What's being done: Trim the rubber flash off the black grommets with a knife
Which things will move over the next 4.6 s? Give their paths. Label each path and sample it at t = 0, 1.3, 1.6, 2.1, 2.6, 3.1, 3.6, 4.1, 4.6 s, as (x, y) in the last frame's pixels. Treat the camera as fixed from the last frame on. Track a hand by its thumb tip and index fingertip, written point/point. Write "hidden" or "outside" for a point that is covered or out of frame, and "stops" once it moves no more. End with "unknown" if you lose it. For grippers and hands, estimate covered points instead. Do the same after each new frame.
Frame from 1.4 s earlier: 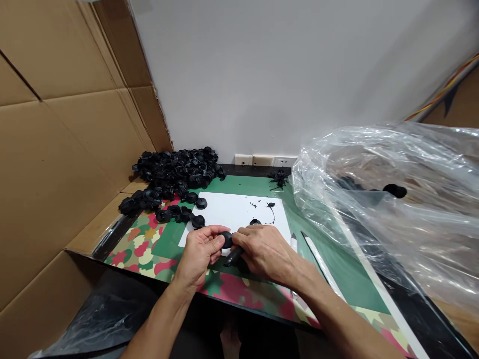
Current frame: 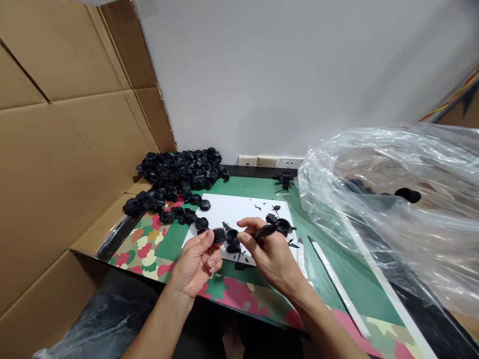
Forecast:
black rubber grommet: (219, 235) (227, 243) (221, 249) (226, 250) (235, 241) (233, 243) (232, 246) (230, 244) (235, 243)
black-handled trimming knife: (263, 232) (282, 260) (316, 251) (271, 243) (263, 247) (260, 245) (260, 245) (264, 245) (264, 242)
left hand: (217, 230)/(219, 238) (232, 243)/(227, 237) (228, 244)/(225, 240) (223, 241)/(228, 251) (241, 249)/(227, 241) (232, 247)/(230, 246) (230, 246)/(228, 245) (227, 242)/(223, 245) (232, 249)/(229, 247)
right hand: (242, 232)/(238, 230) (249, 253)/(243, 246) (272, 237)/(270, 236) (249, 248)/(244, 245) (247, 248)/(240, 252) (241, 250)/(237, 256) (241, 248)/(240, 257) (243, 246)/(242, 253) (243, 244)/(244, 251)

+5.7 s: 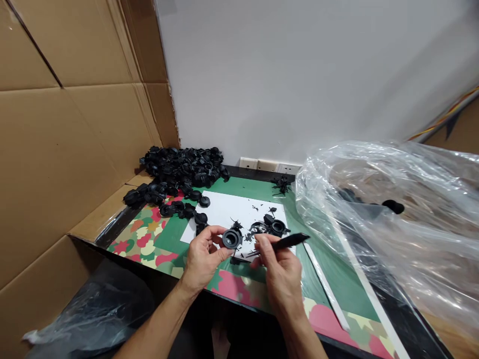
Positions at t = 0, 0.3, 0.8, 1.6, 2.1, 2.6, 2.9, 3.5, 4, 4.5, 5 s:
black rubber grommet: (231, 238) (233, 242) (236, 241) (228, 240) (220, 232) (227, 235) (227, 237) (225, 234) (235, 239) (221, 232) (228, 236)
black-handled trimming knife: (281, 244) (248, 257) (258, 256) (244, 258) (272, 243) (238, 259) (232, 259) (266, 240) (234, 252) (281, 240) (257, 246)
left hand: (234, 248)/(228, 233) (237, 252)/(231, 236) (242, 247)/(231, 243) (227, 243)/(231, 232) (219, 233)/(223, 224) (226, 235)/(228, 227) (228, 237)/(227, 228) (220, 225)/(229, 228) (238, 238)/(237, 234) (217, 224)/(222, 226) (226, 231)/(226, 227)
right hand: (259, 237)/(254, 241) (253, 255)/(241, 251) (241, 253)/(242, 261) (240, 251)/(230, 253) (257, 241)/(258, 252) (237, 245)/(228, 247) (238, 248)/(233, 250) (256, 236)/(255, 245) (243, 239)/(238, 242) (269, 234)/(268, 246) (253, 238)/(243, 236)

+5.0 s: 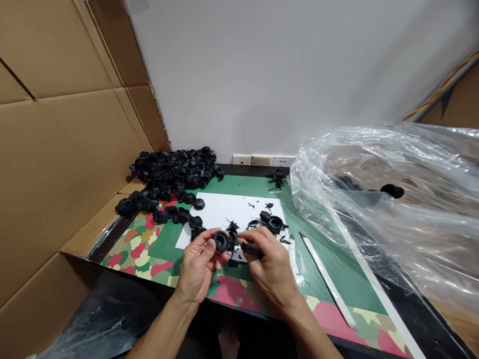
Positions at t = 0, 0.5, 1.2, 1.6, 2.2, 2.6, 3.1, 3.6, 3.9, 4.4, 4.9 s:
black-handled trimming knife: (251, 249) (232, 253) (248, 242) (235, 244) (258, 238) (257, 242) (228, 254) (254, 238) (245, 241) (249, 241) (243, 247)
left hand: (217, 237)/(219, 231) (223, 245)/(218, 234) (221, 240)/(221, 236) (225, 248)/(221, 238) (216, 232)/(222, 230) (217, 233)/(222, 227) (227, 242)/(224, 232) (211, 230)/(218, 229) (216, 233)/(220, 228) (210, 229)/(215, 227) (211, 231)/(219, 229)
right hand: (247, 241)/(237, 240) (244, 241)/(238, 245) (239, 239)/(233, 241) (244, 243)/(240, 244) (250, 241)/(244, 239) (241, 242)/(237, 247) (232, 254)/(226, 258) (243, 241)/(248, 253) (225, 239)/(233, 248) (233, 248)/(233, 247) (227, 251)/(225, 259)

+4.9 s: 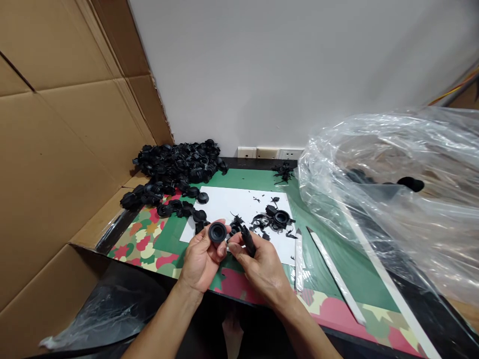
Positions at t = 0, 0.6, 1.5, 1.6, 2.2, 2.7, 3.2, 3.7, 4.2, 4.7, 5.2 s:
black rubber grommet: (217, 233) (219, 227) (226, 235) (229, 237) (216, 229) (212, 235) (218, 239) (223, 242) stops
black-handled trimming knife: (248, 240) (277, 234) (238, 251) (253, 240) (272, 240) (304, 237) (289, 253) (263, 257) (263, 253) (272, 244) (286, 246)
left hand: (215, 224)/(223, 222) (216, 220)/(220, 216) (224, 231)/(227, 226) (227, 232)/(231, 227) (214, 228)/(218, 219) (211, 225)/(217, 225) (218, 230)/(223, 231) (220, 231)/(227, 232) stops
right hand: (231, 245)/(229, 252) (255, 231)/(255, 239) (232, 251)/(222, 245) (229, 249)/(229, 244) (250, 232)/(254, 248) (287, 232)/(257, 235) (251, 248)/(243, 242) (231, 251)/(229, 247) (232, 248)/(230, 246) (239, 245)/(237, 246) (247, 242)/(245, 243)

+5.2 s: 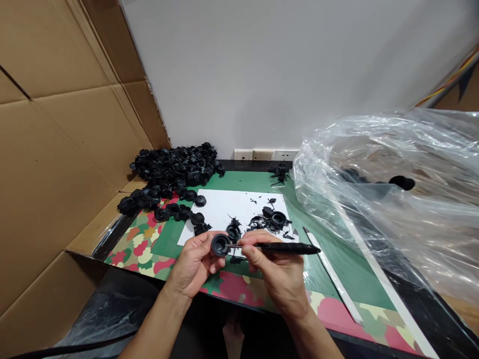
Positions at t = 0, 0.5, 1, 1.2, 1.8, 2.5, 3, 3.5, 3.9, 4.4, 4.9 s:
black-handled trimming knife: (281, 248) (262, 256) (259, 261) (272, 267) (262, 257) (267, 272) (261, 258) (260, 254) (284, 243) (269, 255) (266, 255)
right hand: (243, 246)/(241, 247) (229, 251)/(228, 248) (231, 250)/(225, 252) (238, 248)/(232, 251) (230, 249)/(227, 248) (235, 250)/(229, 251) (231, 249)/(227, 248) (232, 248)/(229, 249) (251, 239)/(249, 240) (236, 250)/(234, 248) (235, 249)/(232, 250)

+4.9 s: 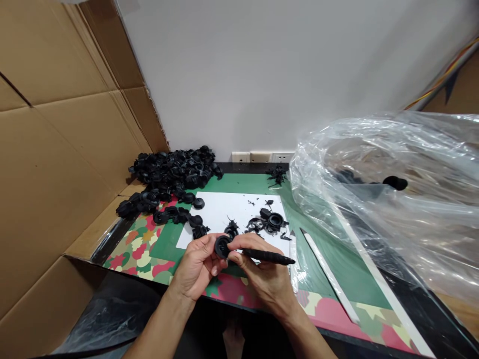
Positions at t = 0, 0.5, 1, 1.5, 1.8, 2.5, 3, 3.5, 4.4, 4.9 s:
black rubber grommet: (222, 247) (222, 246) (223, 246) (223, 246) (218, 244) (215, 247) (212, 251) (212, 252) (212, 249) (213, 248)
black-handled trimming knife: (263, 256) (273, 241) (261, 254) (273, 259) (307, 253) (287, 248) (289, 250) (284, 254) (284, 264) (251, 255)
left hand: (220, 236)/(225, 237) (221, 236)/(228, 239) (221, 238)/(228, 238) (220, 237)/(227, 238) (220, 236)/(224, 238) (214, 238)/(221, 238) (214, 243)/(221, 241) (211, 242)/(217, 239) (211, 242)/(216, 243) (210, 240)/(212, 245)
right hand: (233, 251)/(229, 252) (242, 241)/(240, 243) (232, 250)/(229, 251) (238, 249)/(234, 252) (259, 243)/(258, 244) (263, 239)/(255, 243) (265, 253)/(251, 256) (262, 258)/(246, 264) (249, 255)/(249, 274) (230, 252)/(228, 257)

